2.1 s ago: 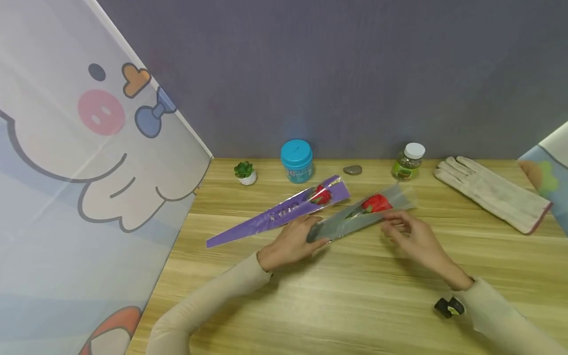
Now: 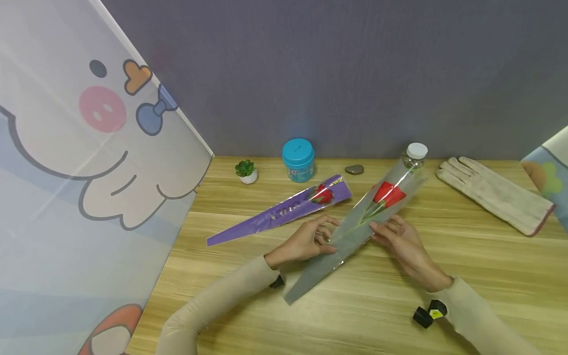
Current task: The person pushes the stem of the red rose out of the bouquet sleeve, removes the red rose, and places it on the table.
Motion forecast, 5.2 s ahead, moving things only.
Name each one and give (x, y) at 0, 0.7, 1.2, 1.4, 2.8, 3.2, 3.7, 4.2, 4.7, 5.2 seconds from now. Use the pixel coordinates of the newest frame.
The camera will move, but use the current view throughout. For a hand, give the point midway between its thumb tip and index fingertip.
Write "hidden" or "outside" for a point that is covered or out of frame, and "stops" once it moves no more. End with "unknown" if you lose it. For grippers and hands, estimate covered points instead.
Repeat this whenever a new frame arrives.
red rose with green leafy stem: (378, 206) (382, 201) (387, 194) (392, 191) (388, 186) (386, 183) (388, 180) (391, 179) stops
grey and clear bouquet sleeve: (353, 234) (359, 233) (367, 227) (371, 222) stops
left hand: (340, 243) (347, 245) (354, 248) (354, 250) (357, 255) (358, 254) (360, 252) (361, 252) (363, 257) (360, 259)
right hand: (379, 221) (379, 215) (387, 206) (392, 202) (385, 203) (379, 211) (376, 215) (376, 219) (377, 217) (381, 205)

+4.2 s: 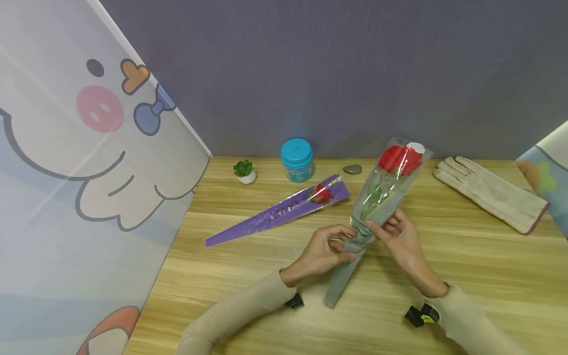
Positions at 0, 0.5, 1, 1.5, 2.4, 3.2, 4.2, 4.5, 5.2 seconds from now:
red rose with green leafy stem: (390, 178) (389, 179) (390, 175) (391, 170) (402, 162) (403, 162) (393, 162) stops
grey and clear bouquet sleeve: (368, 218) (369, 220) (368, 219) (368, 216) (375, 205) (375, 205) (372, 205) stops
right hand: (375, 218) (377, 216) (380, 205) (381, 197) (391, 190) (390, 194) (377, 205) (374, 208) (370, 214)

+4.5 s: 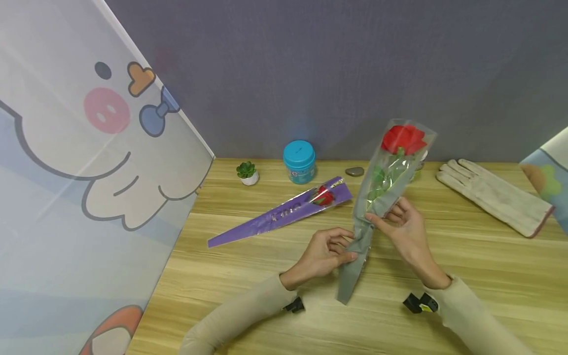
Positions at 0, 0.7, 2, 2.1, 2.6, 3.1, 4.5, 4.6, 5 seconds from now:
red rose with green leafy stem: (393, 164) (396, 161) (401, 157) (405, 154) (430, 138) (427, 137) (415, 146) stops
grey and clear bouquet sleeve: (372, 207) (370, 207) (373, 208) (374, 209) (386, 202) (382, 198) (373, 208) stops
left hand: (359, 252) (359, 247) (362, 245) (363, 248) (361, 256) (359, 244) (367, 232) stops
right hand: (376, 209) (372, 215) (375, 215) (378, 212) (397, 198) (396, 195) (386, 201) stops

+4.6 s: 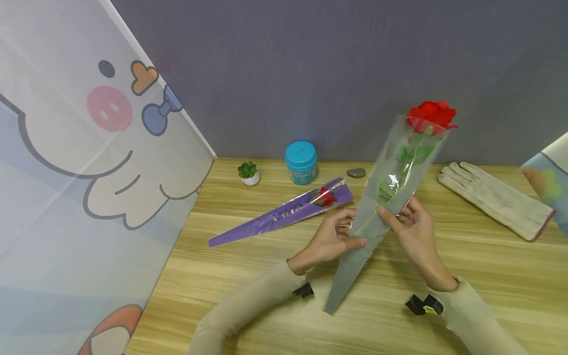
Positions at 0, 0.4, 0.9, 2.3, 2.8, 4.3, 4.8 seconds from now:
red rose with green leafy stem: (418, 148) (416, 149) (420, 149) (425, 149) (439, 147) (422, 147) (415, 153)
grey and clear bouquet sleeve: (375, 209) (375, 211) (377, 211) (375, 212) (381, 214) (369, 220) (366, 226)
right hand: (388, 203) (387, 205) (388, 205) (380, 213) (388, 214) (377, 218) (406, 195)

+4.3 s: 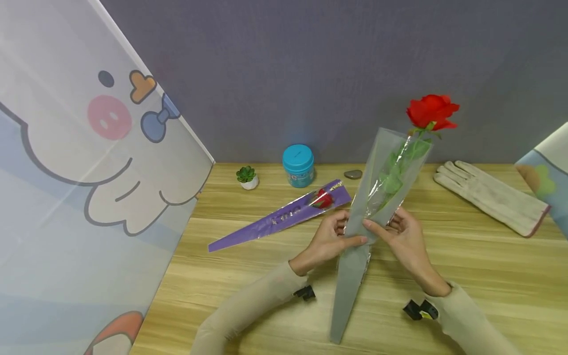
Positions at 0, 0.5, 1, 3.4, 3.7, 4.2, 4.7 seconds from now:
red rose with green leafy stem: (415, 147) (408, 153) (411, 163) (525, 144) (500, 171) (446, 217) (421, 228)
grey and clear bouquet sleeve: (367, 220) (363, 226) (365, 233) (335, 252) (332, 250) (332, 250) (331, 255)
left hand: (369, 233) (365, 238) (367, 245) (332, 255) (333, 251) (332, 246) (326, 247)
right hand: (374, 217) (401, 194) (427, 155) outside (521, 156) (457, 204) (427, 218)

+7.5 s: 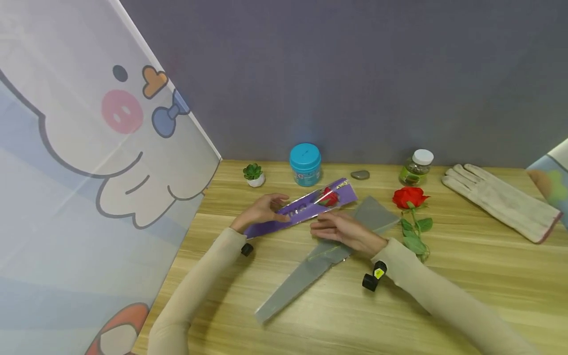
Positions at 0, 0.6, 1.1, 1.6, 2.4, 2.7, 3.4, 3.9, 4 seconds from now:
rose wrapped in purple sleeve: (296, 211) (297, 212) (298, 213) (304, 208) (323, 208) (332, 204) (339, 208) (352, 196) (355, 192)
left hand: (288, 211) (290, 217) (291, 218) (296, 214) (323, 211) (330, 207) (341, 207) (339, 216) (339, 220)
right hand: (319, 219) (317, 218) (317, 219) (321, 215) (348, 196) (352, 190) (360, 184) (375, 172) (380, 168)

